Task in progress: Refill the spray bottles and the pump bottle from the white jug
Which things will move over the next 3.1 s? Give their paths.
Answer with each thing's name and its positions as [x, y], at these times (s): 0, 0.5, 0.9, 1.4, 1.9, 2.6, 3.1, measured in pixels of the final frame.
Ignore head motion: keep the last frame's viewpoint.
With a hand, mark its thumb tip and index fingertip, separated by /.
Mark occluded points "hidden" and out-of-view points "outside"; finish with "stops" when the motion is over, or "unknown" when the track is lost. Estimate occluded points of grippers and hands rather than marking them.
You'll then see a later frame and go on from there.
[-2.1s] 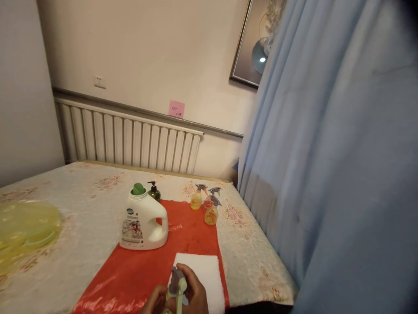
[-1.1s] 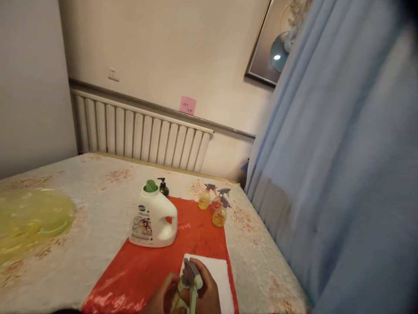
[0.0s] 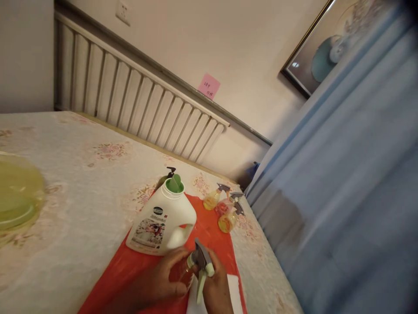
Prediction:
gray and green trigger spray head: [202, 259] [215, 253] [244, 248] [254, 250] [260, 235] [195, 252] [195, 252]
left hand: [184, 289]/[195, 253] [183, 286]/[193, 258] [179, 286]/[191, 257] [179, 282]/[190, 255] [176, 281]/[188, 252] [174, 284]/[189, 254] [175, 285]/[189, 259]
right hand: [196, 268]/[193, 256] [205, 258]/[205, 243] [229, 246]/[229, 235] [237, 244]/[238, 236] [249, 233]/[251, 226] [200, 236]/[200, 224] [174, 223]/[174, 214]

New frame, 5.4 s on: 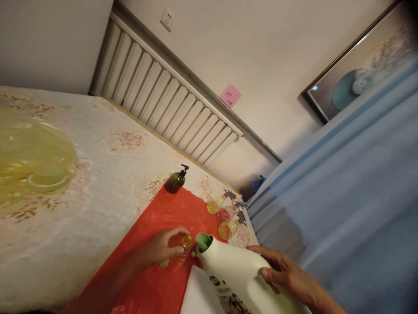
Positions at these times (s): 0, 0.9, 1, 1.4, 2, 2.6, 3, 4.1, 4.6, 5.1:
right hand: [260, 271]/[243, 256] [256, 265]/[241, 253] [256, 264]/[241, 252] [256, 263]/[241, 249] [256, 261]/[241, 249] stops

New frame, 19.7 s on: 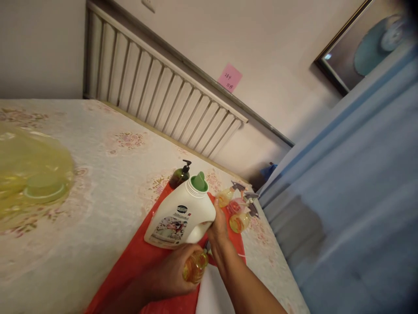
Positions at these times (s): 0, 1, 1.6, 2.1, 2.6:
gray and green trigger spray head: [208, 249] hidden [287, 228] [250, 241] [218, 258]
left hand: [194, 281]/[204, 259] [189, 292]/[204, 248] [190, 291]/[203, 250] stops

